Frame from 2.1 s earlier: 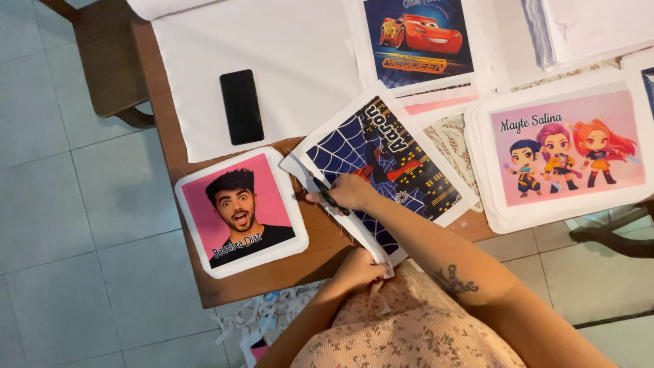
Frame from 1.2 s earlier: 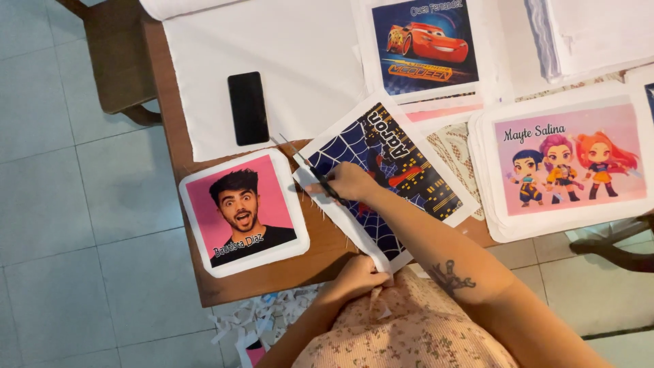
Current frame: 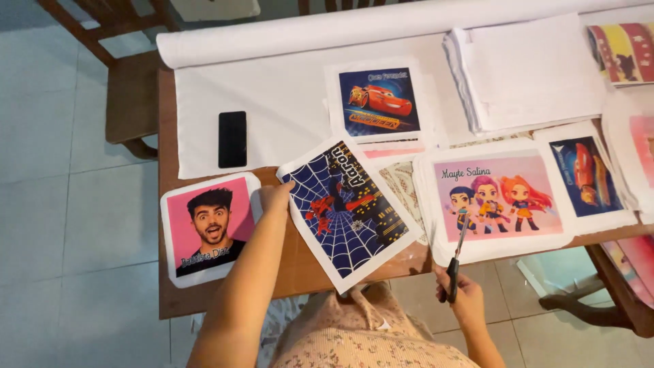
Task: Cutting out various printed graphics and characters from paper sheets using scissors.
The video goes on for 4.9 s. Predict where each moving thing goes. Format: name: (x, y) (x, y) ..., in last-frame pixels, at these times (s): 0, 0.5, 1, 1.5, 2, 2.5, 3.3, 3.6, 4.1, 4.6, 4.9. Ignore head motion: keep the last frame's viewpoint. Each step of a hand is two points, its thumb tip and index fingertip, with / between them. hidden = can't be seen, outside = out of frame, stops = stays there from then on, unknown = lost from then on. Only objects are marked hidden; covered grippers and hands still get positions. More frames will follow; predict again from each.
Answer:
black-handled scissors: (454, 266) (464, 280) (442, 267) (457, 290) (434, 302) (433, 312) (441, 319) (446, 319) (438, 317) (433, 310) (432, 297)
Spider-Man "Aaron" printed sheet: (347, 212) (348, 210) (341, 201) (389, 302) (381, 316) (374, 327) (374, 337) (375, 337) (379, 344) (381, 336) (386, 329)
left hand: (294, 184)/(286, 188) (306, 188)/(298, 183) (326, 178)/(320, 172) (391, 280)/(395, 276) (394, 309)/(407, 303) (390, 318)/(398, 314) (396, 335)/(391, 331) (399, 337)/(388, 334) (404, 339)/(383, 343) (409, 334)/(396, 331) (414, 325)/(405, 324)
right hand: (436, 269)/(440, 286) (446, 284)/(445, 301) (431, 283)/(442, 296) (450, 336)/(463, 308) (433, 357)/(467, 322) (438, 363)/(473, 334) (452, 367)/(488, 336) (454, 357)/(493, 333) (451, 353)/(487, 329) (442, 356)/(477, 330) (427, 354)/(435, 336)

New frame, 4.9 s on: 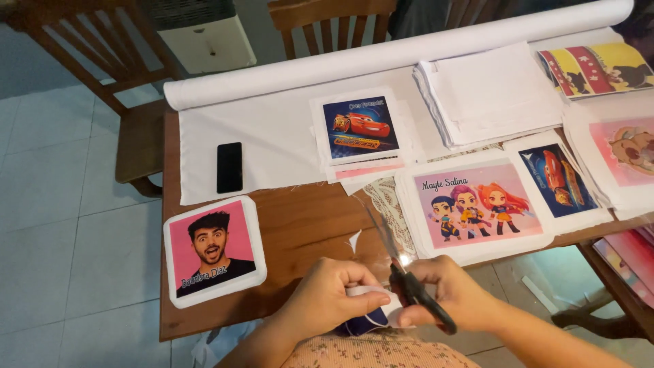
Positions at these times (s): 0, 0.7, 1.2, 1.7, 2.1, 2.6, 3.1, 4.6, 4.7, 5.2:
black-handled scissors: (401, 272) (524, 262) (495, 217) (424, 242) (452, 271) (429, 282) (409, 293) (424, 308) stops
Spider-Man "Aaron" printed sheet: (368, 314) (419, 284) (387, 260) (353, 229) (371, 286) (345, 296) (347, 314) (351, 329) (353, 330) (357, 330)
left hand: (387, 299)/(379, 300) (352, 301)/(349, 291) (300, 235)/(306, 230) (295, 267)/(298, 263) (302, 273)/(300, 272) (367, 279)/(370, 275) (378, 293)/(381, 289) (381, 309)/(383, 303) (382, 309)/(384, 305) (385, 311)/(380, 313)
right hand: (397, 320)/(408, 309) (485, 285)/(501, 283) (472, 235)/(480, 224) (416, 259)/(424, 252) (451, 298)/(463, 296) (428, 327)/(436, 296) (413, 341)/(432, 308) (433, 354)/(462, 324) (434, 357)/(461, 324) (429, 345)/(465, 323)

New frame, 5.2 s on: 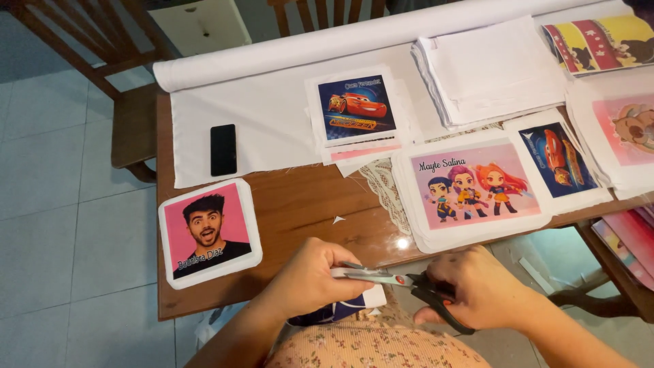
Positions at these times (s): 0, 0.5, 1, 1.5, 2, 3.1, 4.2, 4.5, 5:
black-handled scissors: (411, 281) (411, 282) (408, 281) (407, 276) (381, 248) (394, 247) (385, 260) (391, 264) (395, 267)
Spider-Man "Aaron" printed sheet: (342, 304) (348, 304) (349, 303) (350, 298) (346, 292) (322, 267) (332, 283) (335, 290) (337, 293)
left hand: (370, 285)/(366, 288) (369, 291)/(361, 291) (371, 292)/(362, 293) (369, 288)/(358, 291) (369, 275)/(362, 271) (329, 252)/(331, 255) (340, 258)/(343, 265) (345, 264)/(348, 272) (349, 270)/(349, 275)
right hand: (415, 319)/(452, 298) (419, 322)/(457, 295) (418, 320)/(455, 291) (417, 304)/(445, 282) (383, 290)/(388, 278) (393, 288)/(404, 261) (383, 297)/(413, 272) (395, 298)/(425, 276) (400, 305)/(432, 279)

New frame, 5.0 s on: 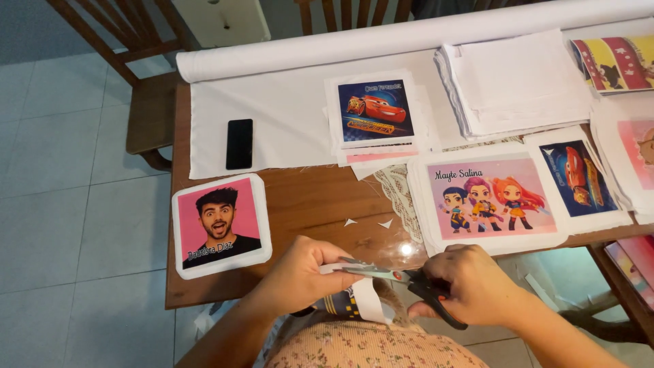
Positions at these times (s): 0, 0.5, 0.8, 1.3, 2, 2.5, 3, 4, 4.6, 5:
black-handled scissors: (407, 277) (408, 279) (411, 277) (408, 276) (401, 272) (414, 235) (582, 201) (396, 264) (405, 270) (410, 270)
Spider-Man "Aaron" printed sheet: (349, 300) (354, 301) (355, 299) (358, 299) (356, 300) (369, 274) (423, 248) (350, 274) (345, 281) (341, 285)
left hand: (363, 278)/(362, 282) (366, 286)/(362, 283) (367, 283)/(360, 284) (373, 286)/(363, 286) (371, 284)/(361, 287) (354, 305)/(356, 275) (320, 246)/(316, 249) (372, 270)/(384, 262) (364, 265)/(344, 281) (358, 270)/(345, 282)
right hand: (410, 316)/(444, 293) (415, 318)/(448, 292) (416, 311)/(450, 291) (415, 310)/(448, 287) (405, 305)/(438, 288) (395, 270)/(413, 269) (528, 224)/(542, 237) (391, 312)/(401, 274) (404, 309)/(439, 286) (412, 304)/(448, 287)

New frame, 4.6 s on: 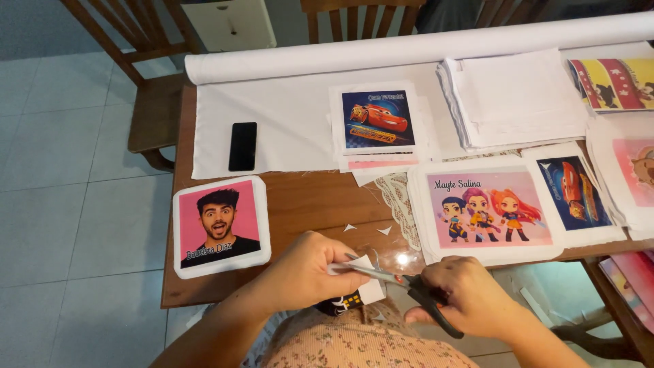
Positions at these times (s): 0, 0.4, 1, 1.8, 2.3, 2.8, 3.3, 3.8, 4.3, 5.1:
black-handled scissors: (408, 283) (412, 283) (413, 286) (412, 290) (411, 289) (404, 288) (396, 274) (365, 262) (481, 280) (520, 159)
Spider-Man "Aaron" printed sheet: (350, 292) (347, 296) (348, 304) (346, 313) (347, 314) (351, 316) (351, 313) (315, 276) (384, 270) (478, 210)
left hand: (370, 277)/(350, 292) (364, 282)/(350, 294) (370, 284)/(363, 291) (369, 297)/(365, 296) (372, 298)/(361, 303) (373, 299)/(361, 303) (371, 295)/(366, 299) (315, 249)/(320, 247) (347, 241)/(351, 236) (423, 176)/(417, 173)
right hand: (407, 323)/(442, 300) (415, 318)/(450, 301) (415, 326)/(450, 304) (417, 330)/(453, 305) (417, 321)/(453, 301) (408, 321)/(444, 301) (398, 316)/(428, 303) (352, 293)/(355, 280) (464, 299)/(471, 290) (526, 178)/(534, 168)

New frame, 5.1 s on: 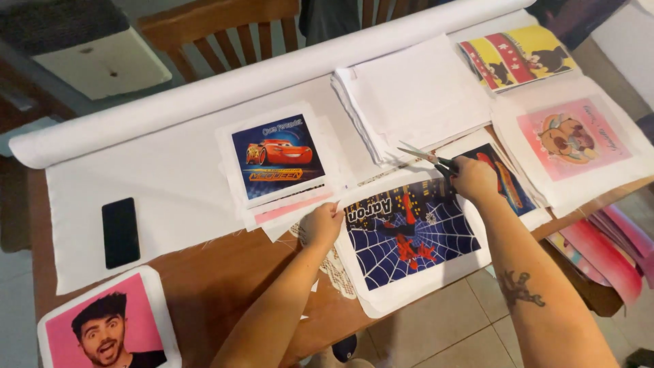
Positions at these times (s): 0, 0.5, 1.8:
black-handled scissors: (439, 163) (409, 261) (379, 349)
left hand: (343, 214)/(338, 210) (275, 291)/(247, 265) (249, 201)/(253, 207)
right hand: (451, 183)/(456, 169) (403, 275)/(412, 261) (369, 367)/(379, 350)

